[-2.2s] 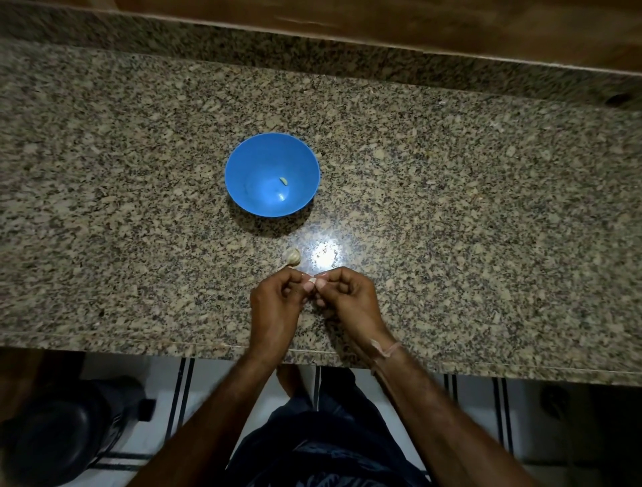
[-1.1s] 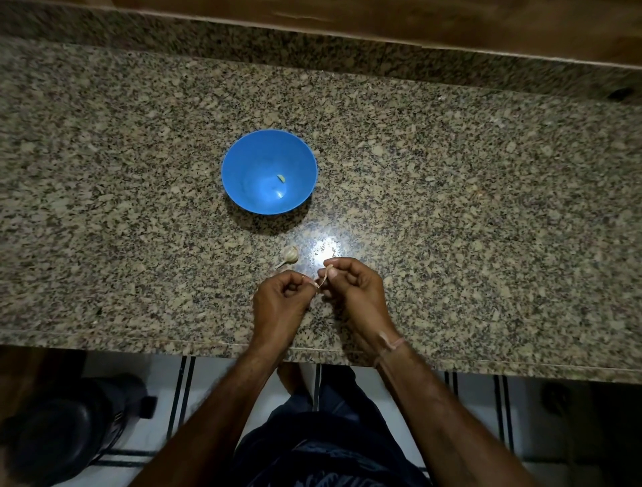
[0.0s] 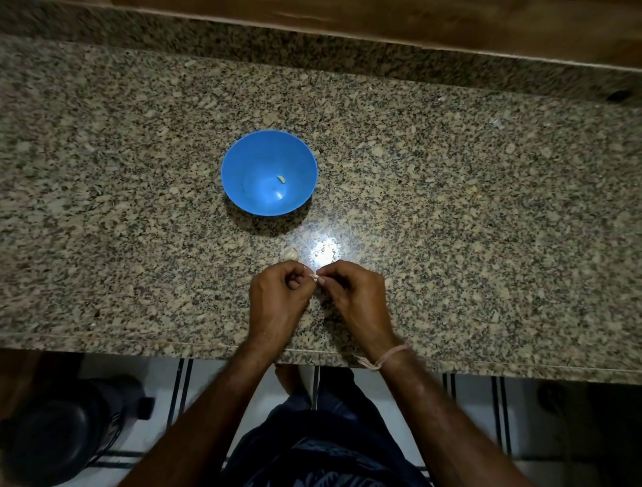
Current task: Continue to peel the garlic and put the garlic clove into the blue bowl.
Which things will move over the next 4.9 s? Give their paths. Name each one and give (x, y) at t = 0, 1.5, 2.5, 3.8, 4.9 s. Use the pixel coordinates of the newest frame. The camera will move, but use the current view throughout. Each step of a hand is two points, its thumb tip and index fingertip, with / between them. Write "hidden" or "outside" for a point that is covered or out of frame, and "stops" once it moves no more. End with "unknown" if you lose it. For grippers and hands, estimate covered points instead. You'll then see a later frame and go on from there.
left hand: (313, 274)/(311, 279) (317, 274)/(320, 276) (312, 272)/(319, 262) (319, 269)/(320, 294) (309, 272)/(313, 269)
right hand: (322, 277)/(318, 275) (332, 274)/(327, 272) (328, 265)/(326, 276) (330, 266)/(337, 292) (321, 275)/(319, 277)

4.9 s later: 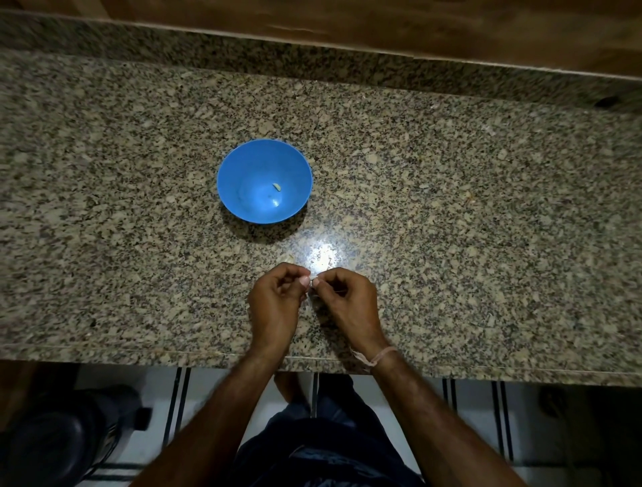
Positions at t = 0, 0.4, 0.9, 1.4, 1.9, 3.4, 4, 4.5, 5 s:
small garlic clove: (310, 283) (309, 284) (314, 285) (310, 281) (312, 285) (327, 276) (312, 283) (276, 285) (240, 287)
garlic skin pieces: hidden hidden hidden hidden hidden hidden (329, 277) (321, 283) (313, 289)
left hand: (305, 279)/(308, 276) (298, 277)/(307, 281) (310, 282)/(313, 280) (307, 277)/(308, 274) (304, 272)/(308, 289) (308, 275)/(317, 270) (309, 276)/(312, 279) (311, 286)/(310, 293) (243, 294)/(240, 283)
right hand: (317, 281)/(315, 283) (315, 281)/(316, 288) (322, 283)/(330, 292) (339, 283)/(328, 277) (322, 279)/(319, 280) (330, 281)/(327, 271) (335, 281)/(329, 276) (315, 289)/(320, 284) (328, 308)/(340, 283)

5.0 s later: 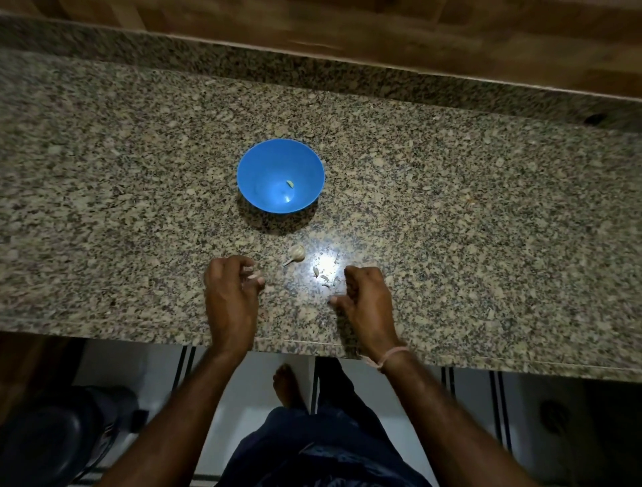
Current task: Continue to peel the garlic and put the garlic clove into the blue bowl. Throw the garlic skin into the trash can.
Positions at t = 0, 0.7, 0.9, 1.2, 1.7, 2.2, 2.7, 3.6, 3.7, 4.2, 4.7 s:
garlic skin pieces: (322, 277) hidden hidden hidden hidden (265, 298) outside outside outside hidden hidden
left hand: (257, 278)/(255, 267) (323, 275)/(324, 272) (315, 275)/(320, 278) (297, 290)/(307, 289) (302, 294)/(308, 292) (235, 319)/(234, 320) outside outside outside (20, 467)/(21, 472) outside
right hand: (336, 295)/(347, 272) (349, 285)/(345, 267) (344, 281)/(342, 271) (337, 276)/(326, 266) (326, 277)/(325, 280) (270, 302)/(266, 307) outside outside (9, 476)/outside (42, 439)/(44, 440) outside

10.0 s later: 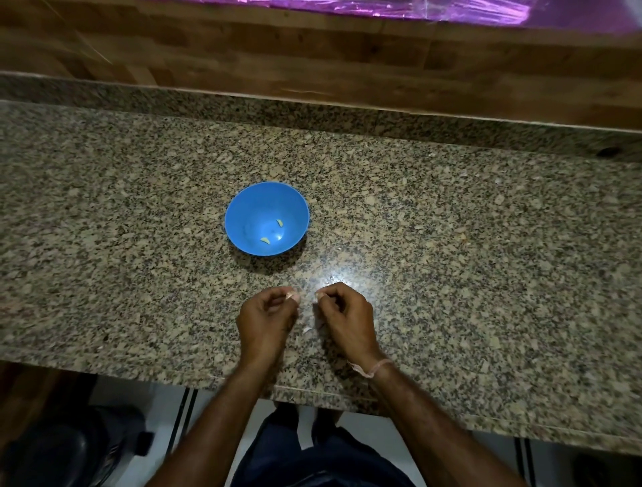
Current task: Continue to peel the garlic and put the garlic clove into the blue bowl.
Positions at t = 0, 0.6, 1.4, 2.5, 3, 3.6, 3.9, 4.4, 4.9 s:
garlic bulb with stem: (292, 296) (277, 292) stops
small garlic clove: (320, 295) (310, 328) hidden (301, 321) (294, 316) (297, 312) stops
left hand: (297, 296)/(291, 289) (291, 336)/(277, 326) (290, 335)/(282, 327) (296, 311)/(296, 330) (294, 310)/(292, 324) (289, 307)/(294, 322) (298, 314)/(294, 328) (291, 315)/(292, 335) (296, 305)/(299, 328)
right hand: (323, 297)/(319, 299) (315, 327)/(312, 332) (312, 324)/(310, 329) (305, 310)/(309, 333) (302, 310)/(302, 331) (301, 306)/(297, 326) (307, 309)/(308, 328) (305, 314)/(304, 335) (303, 315)/(302, 318)

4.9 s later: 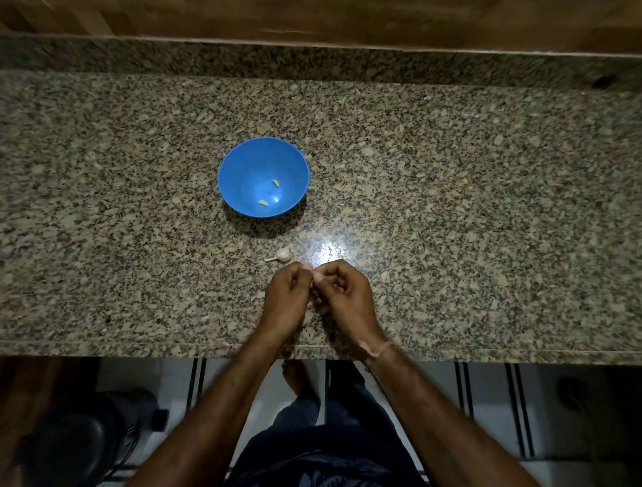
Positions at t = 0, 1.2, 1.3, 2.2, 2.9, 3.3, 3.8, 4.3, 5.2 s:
left hand: (307, 264)/(313, 286) (316, 269)/(318, 267) (314, 268)/(317, 267) (312, 277)/(313, 277) (310, 269)/(311, 269) (312, 271)/(315, 269) (310, 273)/(312, 275) (311, 268)/(313, 265) (314, 271)/(314, 273)

